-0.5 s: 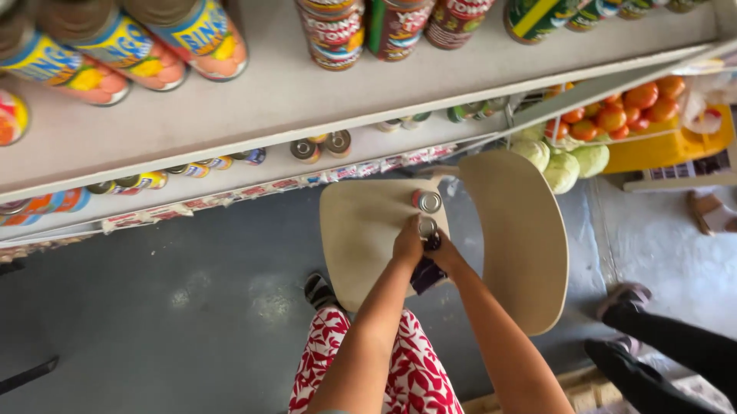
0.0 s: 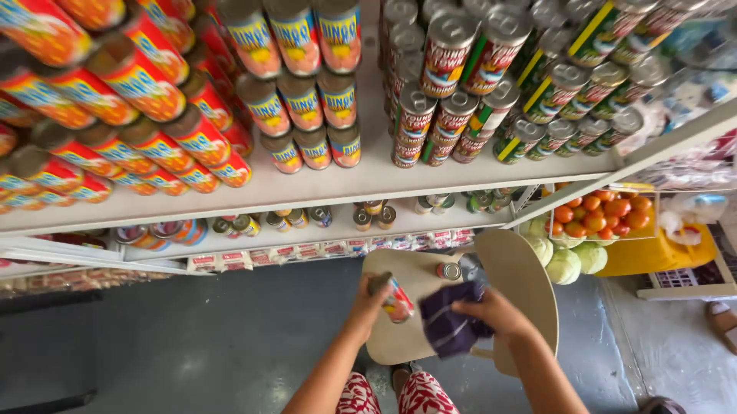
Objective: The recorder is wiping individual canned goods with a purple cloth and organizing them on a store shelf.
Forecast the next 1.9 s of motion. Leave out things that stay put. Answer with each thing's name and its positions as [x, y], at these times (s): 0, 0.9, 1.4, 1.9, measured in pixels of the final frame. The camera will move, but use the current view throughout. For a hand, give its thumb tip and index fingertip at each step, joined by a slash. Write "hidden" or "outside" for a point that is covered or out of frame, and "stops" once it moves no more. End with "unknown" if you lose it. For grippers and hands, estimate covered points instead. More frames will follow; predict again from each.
red-labeled food can: [393, 299] [369, 284] [349, 272] [311, 223]
purple cloth: [451, 319] [322, 279] [334, 252] [323, 287]
left hand: [390, 286]/[384, 279] [319, 222]/[339, 230] [310, 232]/[340, 226] [269, 225]/[302, 211]
right hand: [456, 309]/[455, 294] [323, 299]/[310, 276] [319, 299]/[307, 268] [331, 306]/[314, 278]

